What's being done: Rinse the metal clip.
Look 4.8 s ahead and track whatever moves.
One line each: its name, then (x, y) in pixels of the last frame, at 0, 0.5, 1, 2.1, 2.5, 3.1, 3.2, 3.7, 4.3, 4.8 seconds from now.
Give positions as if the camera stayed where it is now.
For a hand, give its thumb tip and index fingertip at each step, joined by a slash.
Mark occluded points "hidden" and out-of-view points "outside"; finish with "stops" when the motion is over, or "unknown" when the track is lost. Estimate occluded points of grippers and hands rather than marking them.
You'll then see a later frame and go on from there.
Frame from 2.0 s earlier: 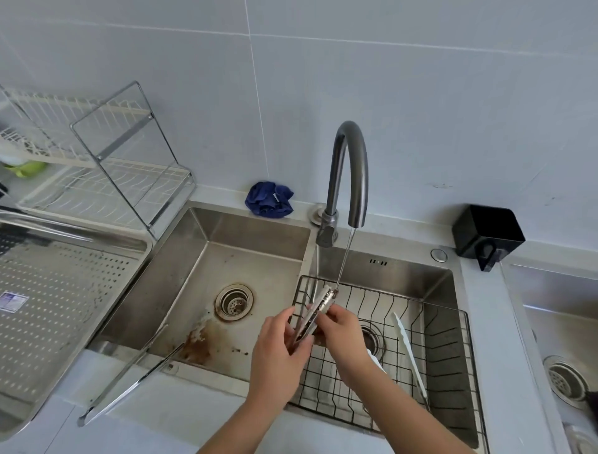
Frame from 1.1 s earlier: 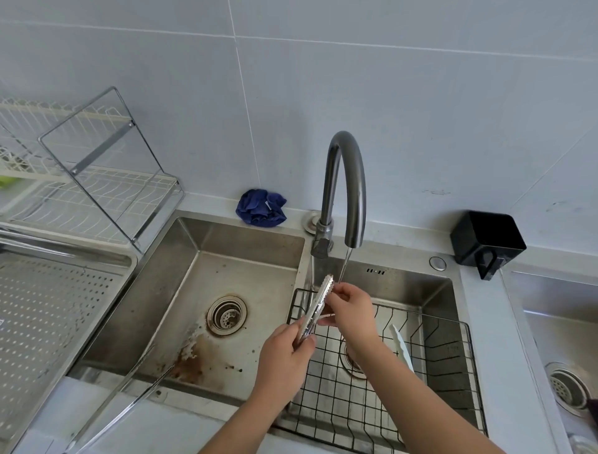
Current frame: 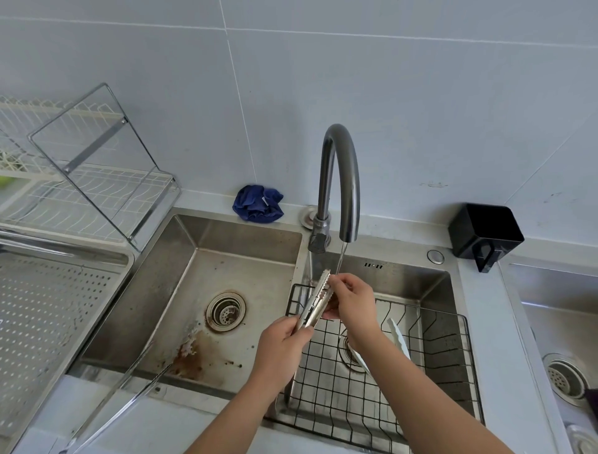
metal tongs: (314, 303) (309, 302) (330, 287) (316, 305) (316, 303) (327, 292) (325, 292) (336, 296) (345, 296) (343, 293)
left hand: (310, 328)/(309, 342) (302, 301)/(310, 310) (322, 297)/(326, 308) (308, 298)/(321, 305) (307, 299)/(322, 307) (316, 282)/(335, 285) (317, 281)/(340, 289) (331, 293)/(340, 303) (341, 255)/(350, 264) (341, 310)/(338, 308)
right hand: (332, 281)/(324, 286) (333, 285)/(333, 280) (332, 291)/(337, 285) (349, 256)/(336, 274) (344, 258)/(333, 273) (331, 277)/(332, 288) (326, 285)/(322, 295) (349, 282)/(344, 274) (348, 280)/(344, 271) (359, 273)/(354, 266)

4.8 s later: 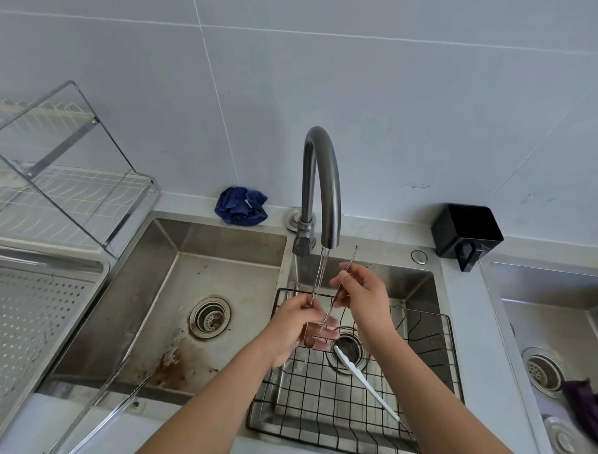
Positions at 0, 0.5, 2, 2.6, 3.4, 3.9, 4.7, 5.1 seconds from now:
metal tongs: (328, 298) (305, 295) (294, 302) (291, 303) (297, 317) (295, 310) (305, 297) (290, 292)
left hand: (326, 315)/(323, 312) (300, 331)/(305, 322) (286, 329)/(295, 325) (279, 327)/(287, 319) (287, 316)/(300, 330) (288, 306)/(303, 319) (298, 319)/(293, 334) (286, 318)/(289, 322)
right hand: (343, 277)/(338, 269) (327, 260)/(313, 271) (314, 284)/(305, 289) (312, 285)/(300, 286) (333, 263)/(318, 284) (308, 274)/(298, 279) (319, 295)/(313, 289) (303, 286)/(297, 282)

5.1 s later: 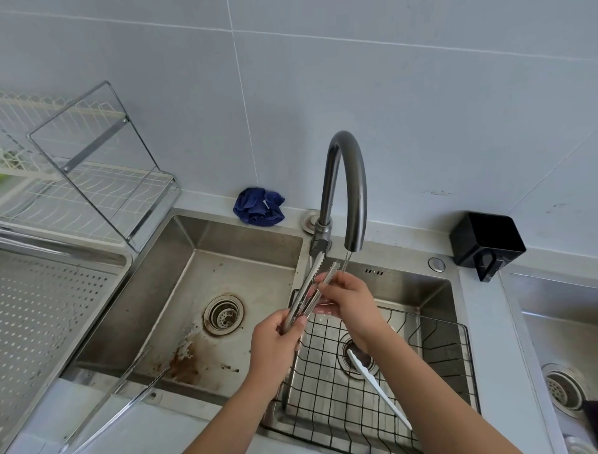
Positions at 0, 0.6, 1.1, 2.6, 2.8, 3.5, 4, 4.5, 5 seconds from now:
metal tongs: (307, 293) (314, 291) (338, 280) (332, 293) (329, 291) (319, 281) (327, 297) (357, 325) (393, 375)
left hand: (303, 318)/(306, 322) (312, 310)/(317, 315) (328, 298)/(329, 304) (326, 271)/(346, 290) (319, 273)/(339, 287) (322, 284)/(331, 294) (320, 295)/(329, 336) (303, 351)/(302, 339) (311, 381)/(306, 342)
right hand: (321, 288)/(315, 283) (331, 270)/(326, 282) (358, 268)/(352, 268) (343, 267)/(334, 274) (339, 271)/(332, 269) (330, 259)/(324, 263) (312, 272)/(314, 267) (324, 279)/(332, 282) (349, 354)/(372, 330)

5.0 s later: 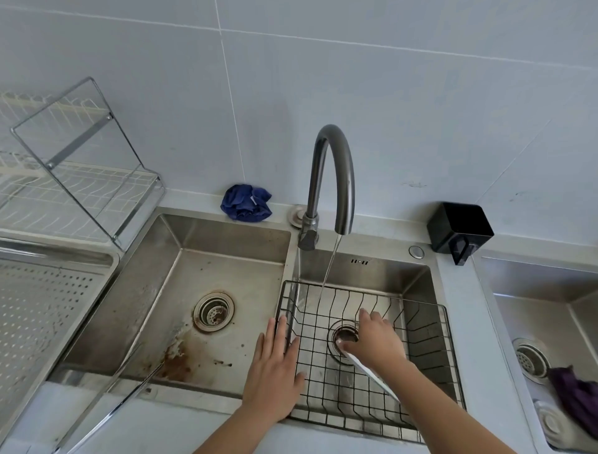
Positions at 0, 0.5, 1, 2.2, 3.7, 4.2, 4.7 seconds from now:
metal tongs: (381, 356) (349, 337) stops
metal tongs: (110, 397) (110, 397) (108, 399) (224, 348) (305, 306) stops
left hand: (304, 366)/(298, 330) (293, 359)/(289, 326) (158, 386)/(122, 361) (232, 362)/(234, 352) (307, 326)/(307, 330) (307, 323)/(310, 330) (304, 310)/(312, 304)
right hand: (340, 339)/(359, 315) (315, 377)/(317, 366) (297, 370)/(303, 363) (305, 373)/(305, 365) (323, 276)/(315, 285) (326, 281)/(317, 283) (321, 282)/(317, 278)

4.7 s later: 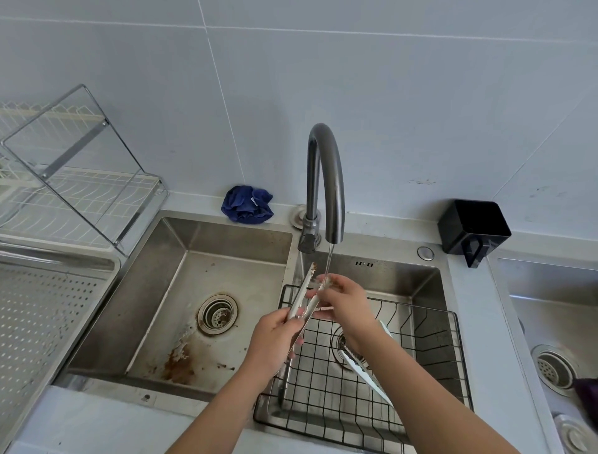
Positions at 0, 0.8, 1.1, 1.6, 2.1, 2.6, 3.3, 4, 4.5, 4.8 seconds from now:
metal tongs: (302, 312) (299, 318) (299, 316) (310, 298) (312, 313) (315, 310) (310, 314) (304, 308) stops
left hand: (301, 318)/(309, 313) (299, 315)/(308, 315) (296, 309)/(309, 312) (309, 283)/(315, 301) (309, 299)/(322, 319) (315, 309)/(330, 316) (328, 313)/(329, 316) (309, 322)/(314, 314) (306, 322)/(312, 314) (305, 321)/(309, 321)
right hand: (320, 288)/(316, 284) (322, 286)/(315, 283) (312, 281)/(312, 284) (315, 281)/(309, 277) (326, 261)/(313, 278) (309, 289)/(308, 286) (321, 277)/(326, 298) (320, 280)/(313, 291) (323, 274)/(317, 285) (324, 275)/(315, 285)

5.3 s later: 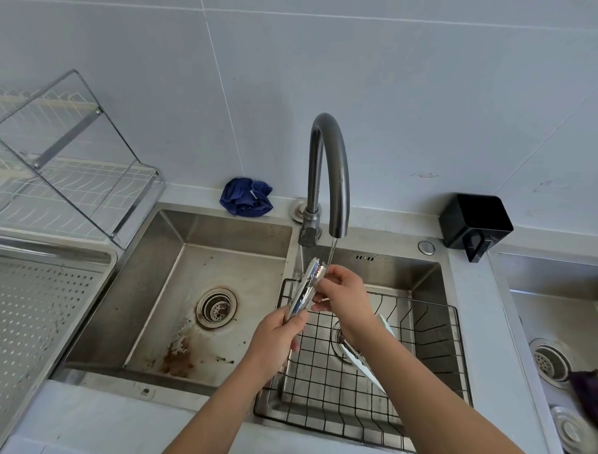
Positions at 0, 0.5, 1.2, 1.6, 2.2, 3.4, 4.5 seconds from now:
metal tongs: (301, 301) (305, 292) (308, 298) (305, 307) (310, 309) (319, 304) (328, 266)
left hand: (306, 310)/(305, 323) (312, 303)/(314, 314) (310, 298)/(317, 302) (302, 289)/(305, 316) (312, 292)/(315, 317) (316, 278)/(332, 286) (341, 272)/(349, 273)
right hand: (314, 281)/(311, 280) (320, 269)/(315, 281) (323, 266)/(319, 274) (330, 252)/(316, 264) (332, 239)/(316, 266) (316, 266)/(313, 255) (331, 245)/(323, 249)

